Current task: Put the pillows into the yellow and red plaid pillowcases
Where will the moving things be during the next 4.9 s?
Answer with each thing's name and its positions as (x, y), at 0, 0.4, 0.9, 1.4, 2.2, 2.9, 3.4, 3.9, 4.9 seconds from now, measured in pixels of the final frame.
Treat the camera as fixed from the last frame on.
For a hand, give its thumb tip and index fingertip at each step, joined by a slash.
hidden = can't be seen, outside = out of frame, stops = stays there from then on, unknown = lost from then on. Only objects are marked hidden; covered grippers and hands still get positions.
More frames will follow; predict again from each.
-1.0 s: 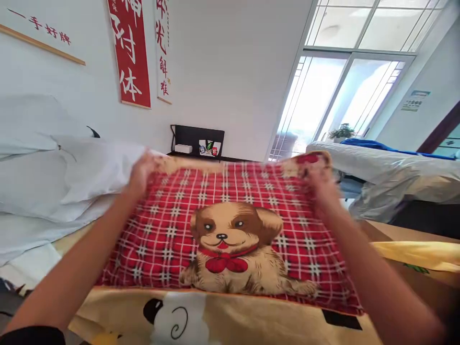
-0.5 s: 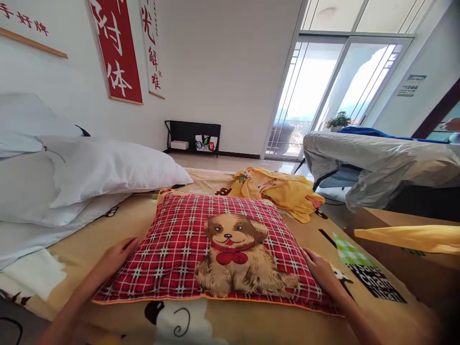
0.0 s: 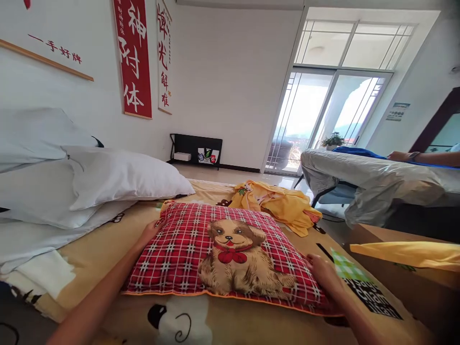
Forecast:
red plaid pillow with puppy print: (224, 251) (217, 253) (217, 253) (214, 250) (216, 246) (212, 251) (215, 253) (216, 254) (214, 262)
left hand: (169, 217)/(167, 224) (161, 219)/(158, 226) unknown
right hand: (305, 254)/(306, 262) (312, 273)/(312, 278) (313, 284)/(310, 285) (329, 273)/(324, 273) (230, 214)/(229, 217) (221, 211)/(224, 206) (253, 217)/(252, 222) (272, 227)/(270, 228) (310, 325)/(301, 295)

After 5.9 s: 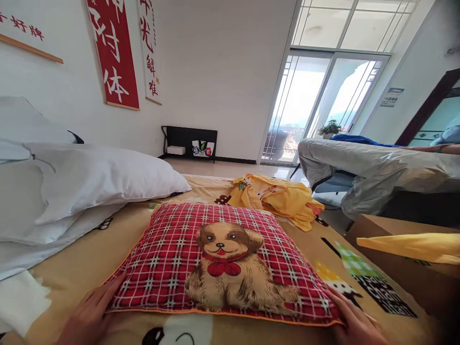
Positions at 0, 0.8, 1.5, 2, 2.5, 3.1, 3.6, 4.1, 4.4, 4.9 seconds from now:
red plaid pillow with puppy print: (218, 253) (252, 264) (225, 252) (223, 257) (223, 257) (221, 257) (223, 257) (226, 257) (221, 250) (221, 256)
left hand: (111, 304)/(123, 278) (112, 140)/(106, 156) (216, 210)/(212, 207) (190, 255)/(191, 234) (162, 264)/(168, 242) (171, 260)/(169, 239) unknown

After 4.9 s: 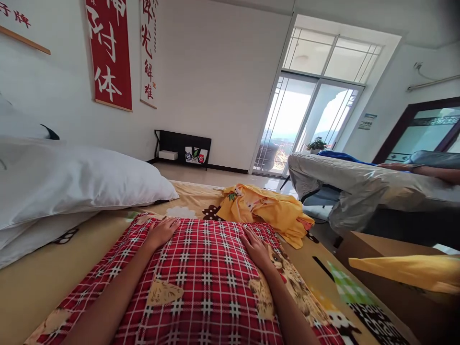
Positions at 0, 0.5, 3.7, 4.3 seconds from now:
red plaid pillow with puppy print: (205, 278) (200, 273) (215, 220) (207, 274)
left hand: (178, 223)/(179, 221) (119, 254)/(128, 241) (98, 198)/(113, 184) (102, 165)/(108, 167)

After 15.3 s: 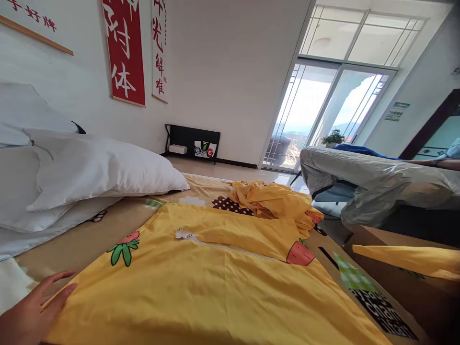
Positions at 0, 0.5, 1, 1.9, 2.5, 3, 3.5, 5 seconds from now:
yellow pillowcase with fruit print: hidden (216, 280) (219, 278) (221, 270) (221, 267) (222, 264) (217, 255) (218, 258)

